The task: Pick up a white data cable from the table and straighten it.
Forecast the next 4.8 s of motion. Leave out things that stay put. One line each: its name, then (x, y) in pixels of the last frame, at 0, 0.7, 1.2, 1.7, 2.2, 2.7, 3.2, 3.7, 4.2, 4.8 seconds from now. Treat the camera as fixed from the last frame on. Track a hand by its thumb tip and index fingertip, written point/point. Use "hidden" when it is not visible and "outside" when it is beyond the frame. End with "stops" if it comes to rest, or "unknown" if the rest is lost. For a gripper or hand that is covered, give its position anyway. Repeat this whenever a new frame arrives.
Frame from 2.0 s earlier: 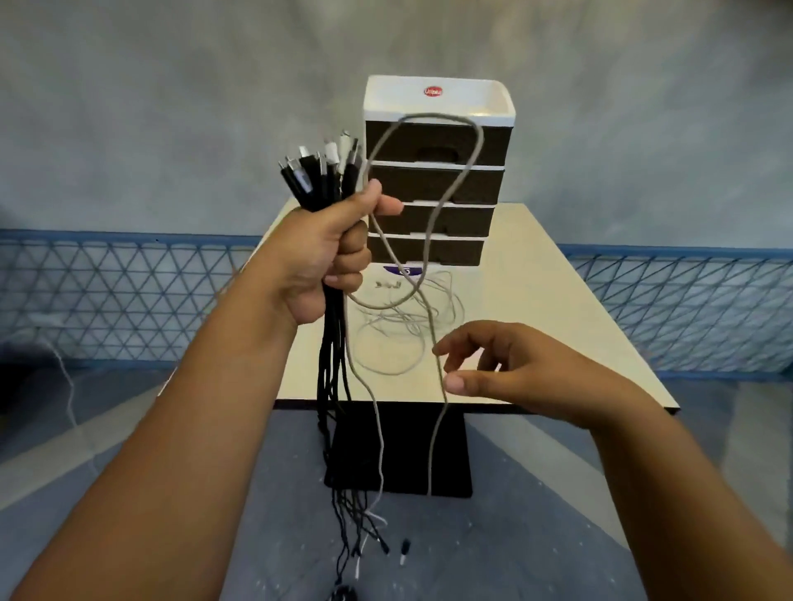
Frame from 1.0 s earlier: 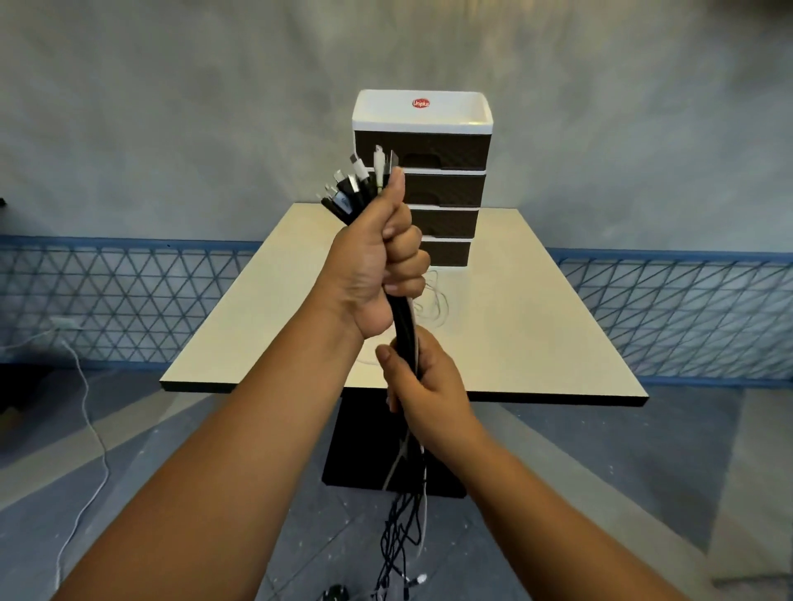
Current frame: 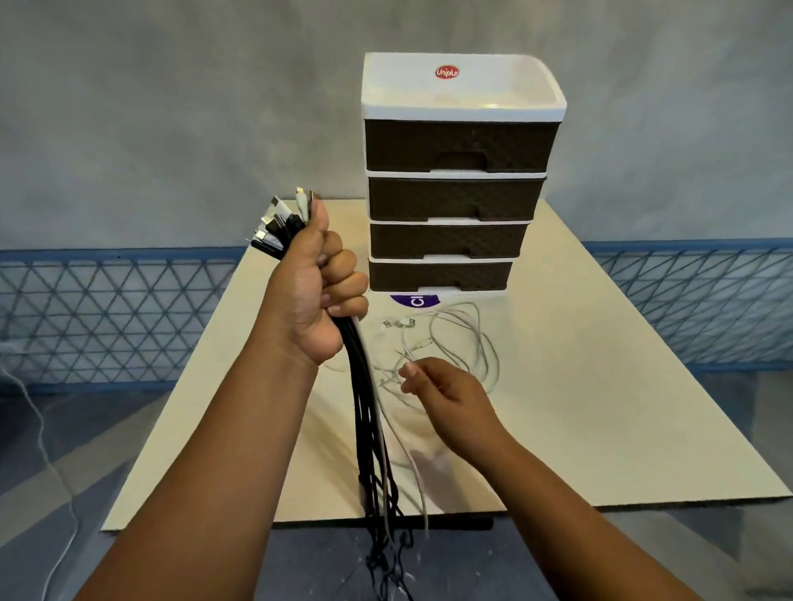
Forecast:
bundle of black and white cables: (359, 366) (342, 343) (368, 332) (374, 331) (339, 310) (354, 308) (344, 315) (328, 316) (314, 304) (315, 310)
white data cable: (452, 347) (445, 316) (391, 334) (450, 297) (429, 298) (416, 289) (418, 320) (407, 298) (389, 294) (404, 253)
thin white data cable: (456, 353) (456, 353) (456, 353) (456, 353) (456, 353) (451, 345) (447, 336) (442, 328) (457, 332) (444, 315)
left hand: (318, 203)/(319, 263) (339, 232)/(353, 247) (375, 228)/(393, 249) (356, 225)/(367, 256) (283, 202)/(298, 238) (374, 186)/(381, 230) (378, 234)/(366, 248) (343, 220)/(333, 242) (322, 206)/(304, 236) (298, 188)/(331, 209)
right hand: (404, 365)/(398, 381) (454, 263)/(445, 275) (375, 273)/(365, 276) (374, 289)/(371, 293) (456, 307)/(453, 308) (383, 199)/(370, 194) (434, 285)/(427, 266) (469, 274)/(459, 292) (492, 298)/(505, 284) (403, 178)/(398, 202)

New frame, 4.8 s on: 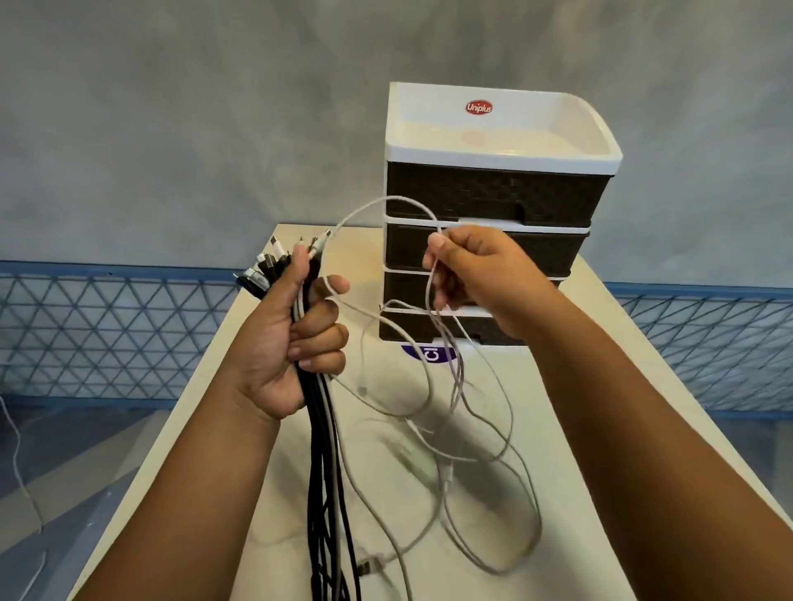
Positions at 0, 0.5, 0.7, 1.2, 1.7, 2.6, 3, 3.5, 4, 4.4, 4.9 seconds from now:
bundle of black and white cables: (318, 409) (354, 411) (364, 409) (345, 400) (320, 407) (290, 406) (295, 465) outside outside outside hidden
white data cable: (428, 322) (400, 245) (404, 226) (391, 366) (340, 402) (206, 494) (208, 589) outside outside outside hidden
thin white data cable: (477, 415) hidden hidden hidden (439, 305) (483, 399) stops
left hand: (307, 251)/(346, 284) (400, 293)/(416, 281) (401, 281)/(423, 296) (359, 267)/(386, 274) (321, 261)/(334, 278) (291, 250)/(315, 263) (341, 317)/(383, 322) (469, 449)/(507, 440) (575, 564)/outside unknown
right hand: (433, 238)/(425, 266) (417, 148)/(403, 190) (442, 156)/(409, 174) (391, 335)/(374, 348) (486, 319)/(475, 323) (362, 338)/(350, 326) (364, 358)/(362, 360) (537, 476)/(521, 482) outside outside outside

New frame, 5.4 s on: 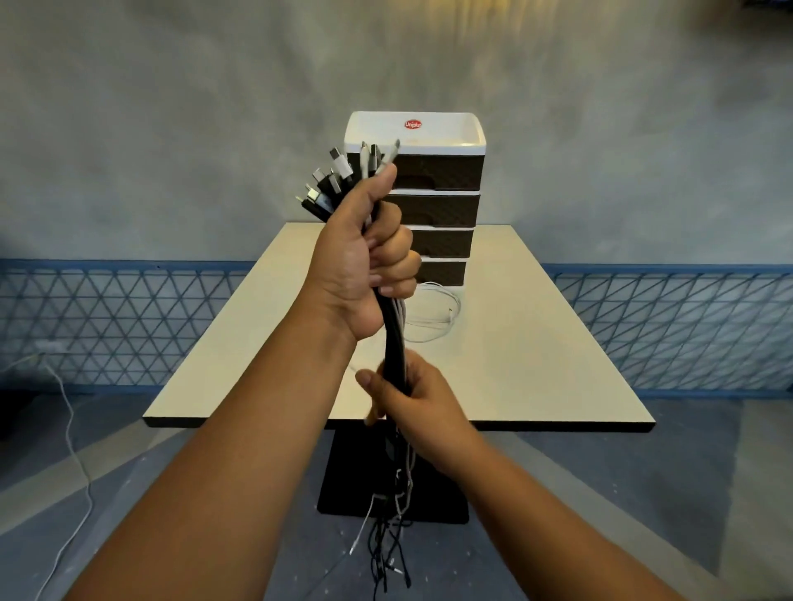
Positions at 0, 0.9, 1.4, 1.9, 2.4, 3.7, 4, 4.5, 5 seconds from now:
bundle of black and white cables: (394, 337) (308, 299) (313, 281) (312, 279) (314, 269) (320, 274) (298, 264) (306, 262) (308, 266)
thin white data cable: (434, 310) (434, 310) (434, 310) (422, 302) (426, 222) (389, 304) (423, 288) (456, 231) (446, 280)
left hand: (394, 176)/(360, 243) (289, 187)/(281, 229) (313, 199)/(298, 226) (313, 202)/(300, 226) (317, 194)/(329, 209) (295, 202)/(301, 213) (272, 188)/(274, 199) (279, 183)/(281, 198) (293, 182)/(290, 201)
right hand: (357, 377)/(379, 386) (341, 341)/(333, 361) (362, 347)/(353, 346) (369, 324)/(370, 326) (412, 175)/(402, 180) (357, 305)/(369, 321) (460, 302)/(459, 304) (431, 161)/(425, 167) (411, 213)/(405, 207)

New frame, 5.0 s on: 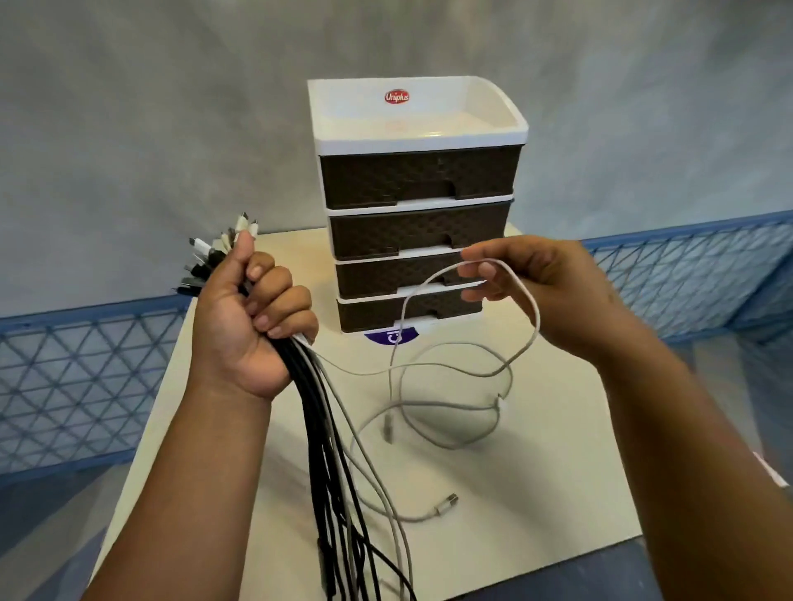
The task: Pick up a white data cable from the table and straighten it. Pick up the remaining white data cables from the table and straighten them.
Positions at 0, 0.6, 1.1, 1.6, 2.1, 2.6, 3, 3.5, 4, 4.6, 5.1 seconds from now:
bundle of black and white cables: (312, 390) (463, 568) outside outside outside (425, 541) (351, 427) (343, 394) (350, 414) (366, 427) (425, 556)
thin white data cable: (514, 347) (789, 538) outside outside hidden hidden hidden hidden hidden hidden hidden
white USB data cable: (434, 406) (434, 406) (434, 406) (434, 406) (434, 406) (434, 406) (447, 403) (434, 383) (436, 426) (457, 429) (503, 494)
left hand: (251, 234)/(256, 279) (435, 285)/(415, 406) unknown
right hand: (479, 269)/(462, 256) (754, 381)/(696, 399) (625, 599)/outside outside outside (499, 510)/(472, 495) (435, 471)/(434, 474) (484, 310)/(482, 319) (371, 233)/(372, 220) (476, 415)/(462, 410) (477, 539)/(477, 539)

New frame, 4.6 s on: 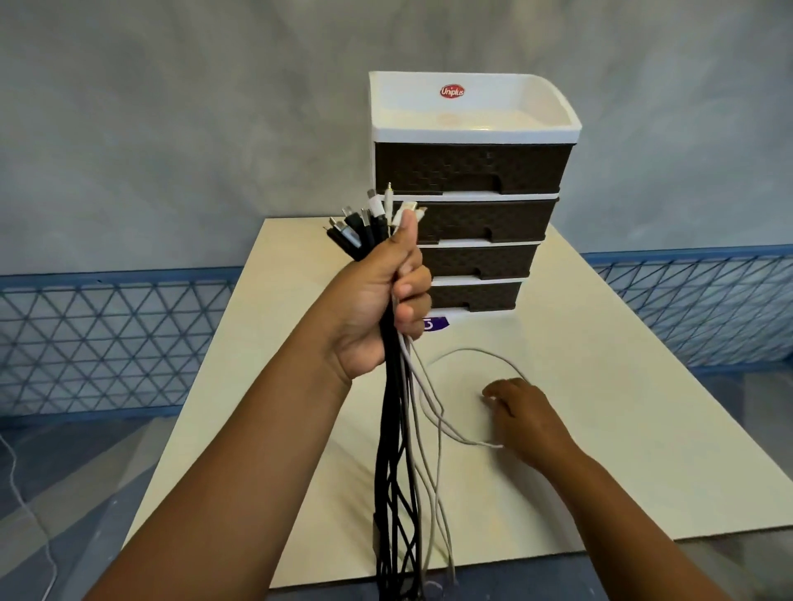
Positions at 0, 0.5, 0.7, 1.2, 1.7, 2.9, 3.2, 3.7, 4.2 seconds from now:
bundle of black and white cables: (396, 384) (441, 492) outside outside outside outside outside outside outside
white USB data cable: (477, 415) (521, 485) (545, 561) outside hidden hidden hidden hidden hidden
left hand: (411, 215)/(398, 273) (444, 252)/(416, 338) (492, 337)/(451, 459) unknown
right hand: (497, 404)/(484, 398) (487, 515)/(486, 517) (501, 595)/outside outside outside outside outside outside outside

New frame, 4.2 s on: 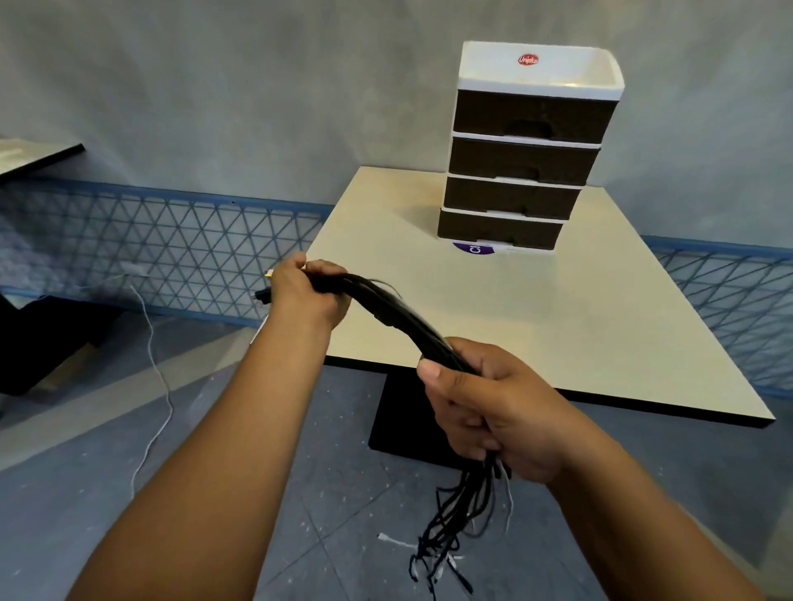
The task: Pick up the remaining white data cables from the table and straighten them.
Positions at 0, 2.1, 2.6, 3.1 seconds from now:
bundle of black and white cables: (394, 312) (390, 170) (400, 186) (383, 174)
right hand: (420, 370)/(450, 389) (403, 371)/(414, 399) (426, 391)/(417, 398) (452, 380)/(455, 412)

